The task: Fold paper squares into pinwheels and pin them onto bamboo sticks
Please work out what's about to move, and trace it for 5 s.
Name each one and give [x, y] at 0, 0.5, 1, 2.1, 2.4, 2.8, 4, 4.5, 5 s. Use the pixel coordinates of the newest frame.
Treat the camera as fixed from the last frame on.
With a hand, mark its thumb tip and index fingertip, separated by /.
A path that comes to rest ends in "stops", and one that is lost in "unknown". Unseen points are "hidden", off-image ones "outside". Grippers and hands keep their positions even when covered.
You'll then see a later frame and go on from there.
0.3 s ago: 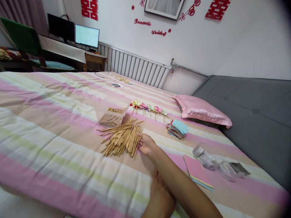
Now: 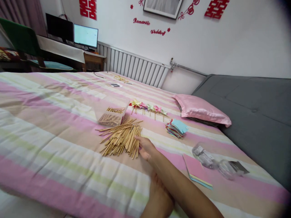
pink paper square: [196, 168] [196, 168] [196, 168] [200, 161] [203, 160] [223, 147] [169, 154] [166, 154] [163, 154]
left hand: [176, 185]/[177, 174] [175, 182]/[173, 164] [178, 177]/[175, 167] [178, 177]/[175, 166] [178, 177]/[175, 167] [180, 163]/[177, 160] [166, 151]/[161, 139] [167, 165]/[162, 150] [166, 160]/[152, 144]
right hand: [135, 137]/[132, 136] [154, 144]/[155, 140] [207, 170]/[201, 162] [208, 168]/[207, 175] [212, 162]/[210, 165] [235, 149]/[231, 148] [180, 151]/[173, 145] [163, 157]/[160, 145] [169, 148]/[171, 142]

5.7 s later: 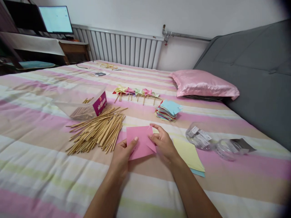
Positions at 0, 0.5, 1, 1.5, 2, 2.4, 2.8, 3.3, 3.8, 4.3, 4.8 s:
pink paper square: [140, 142] [137, 147] [139, 151] [140, 151] [141, 151] [142, 151] [139, 146] [142, 147] [141, 147] [131, 142] [132, 143]
left hand: [140, 137]/[141, 137] [136, 139]/[137, 140] [140, 141]/[142, 144] [142, 142]/[143, 147] [147, 147]/[146, 144] [148, 148]/[147, 145] [144, 141]/[143, 140] [145, 143]/[146, 141] [143, 142]/[144, 142] [132, 137]/[129, 132] [134, 138]/[133, 133]
right hand: [149, 134]/[150, 125] [155, 145]/[149, 144] [152, 151]/[152, 154] [148, 146]/[151, 151] [149, 146]/[152, 150] [148, 147]/[152, 150] [144, 143]/[149, 125] [146, 141]/[149, 125] [145, 141]/[148, 125] [152, 141]/[150, 137] [144, 154]/[138, 152]

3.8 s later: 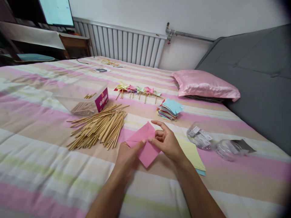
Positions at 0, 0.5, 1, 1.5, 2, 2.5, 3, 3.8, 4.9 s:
pink paper square: [145, 144] [135, 138] [137, 139] [136, 137] [135, 136] [137, 136] [139, 137] [140, 139] [150, 142]
left hand: [147, 139]/[147, 139] [135, 133]/[132, 129] [137, 135]/[135, 130] [138, 134]/[137, 133] [137, 133]/[137, 132] [141, 136]/[139, 133] [143, 137]/[142, 135] [144, 137]/[143, 136] [144, 136]/[144, 145]
right hand: [148, 138]/[151, 122] [156, 139]/[153, 134] [147, 151]/[141, 149] [143, 150]/[143, 150] [143, 142]/[144, 143] [144, 137]/[147, 140] [144, 136]/[149, 141] [145, 136]/[151, 142] [154, 138]/[154, 126]

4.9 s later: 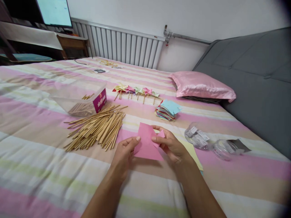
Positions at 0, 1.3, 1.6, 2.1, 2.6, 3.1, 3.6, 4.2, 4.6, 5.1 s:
pink paper square: [148, 142] [145, 149] [145, 149] [134, 140] [134, 139] [134, 137] [135, 137] [136, 137] [138, 137] [146, 140]
left hand: [142, 137]/[142, 145] [147, 144]/[144, 146] [147, 144]/[143, 148] [135, 136]/[134, 135] [135, 136]/[133, 135] [137, 137]/[135, 137] [138, 135]/[137, 133] [138, 136]/[137, 136] [139, 136]/[138, 136] [143, 138]/[144, 141]
right hand: [152, 138]/[152, 127] [149, 141]/[148, 127] [153, 133]/[153, 124] [147, 150]/[142, 142] [140, 152]/[135, 149] [138, 140]/[138, 143] [140, 138]/[141, 141] [139, 138]/[147, 136] [139, 137]/[140, 138] [147, 140]/[152, 143]

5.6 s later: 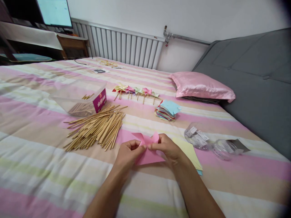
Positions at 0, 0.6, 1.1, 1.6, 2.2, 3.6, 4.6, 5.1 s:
pink paper square: [147, 148] [142, 143] [131, 138] [133, 138] [133, 136] [114, 129] [130, 131] [128, 130]
small pin box with white label: [192, 130] [192, 130] [192, 130] [192, 130] [192, 130] [192, 130] [192, 130] [198, 124]
left hand: [150, 145]/[145, 150] [143, 141]/[140, 145] [132, 135]/[131, 136] [134, 136]/[133, 139] [136, 136]/[134, 139] [117, 130]/[115, 132] [132, 132]/[129, 132] [130, 132]/[127, 132]
right hand: [147, 148]/[156, 150] [146, 142]/[146, 136] [144, 153]/[136, 145] [136, 152]/[133, 152] [136, 140]/[137, 142] [149, 132]/[152, 127] [204, 125]/[204, 125] [194, 123]/[198, 124]

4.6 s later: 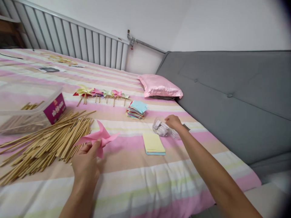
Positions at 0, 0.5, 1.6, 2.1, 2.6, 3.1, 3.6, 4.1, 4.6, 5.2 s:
pink paper square: [100, 139] [97, 138] [97, 139] [98, 138] [99, 137] [98, 137] [97, 137] [96, 137] [94, 138] [98, 144]
small pin box with white label: [157, 125] [160, 121] [162, 115] [175, 116] [175, 119] [174, 121] [174, 124] stops
small pin box with white label: [164, 130] [164, 130] [164, 130] [164, 130] [164, 130] [164, 130] [164, 130] [159, 126] [143, 120] [111, 145]
left hand: [102, 139]/[99, 140] [99, 140]/[97, 141] [98, 140]/[96, 141] [100, 139]/[97, 139] [100, 139]/[97, 139] [99, 139]/[97, 139] [98, 139]/[96, 140] [98, 139]/[95, 140] [95, 139]/[93, 141] [99, 144]/[98, 141]
right hand: [164, 120]/[164, 120] [158, 120]/[161, 120] [162, 109]/[162, 113] [174, 114]/[178, 122] unknown

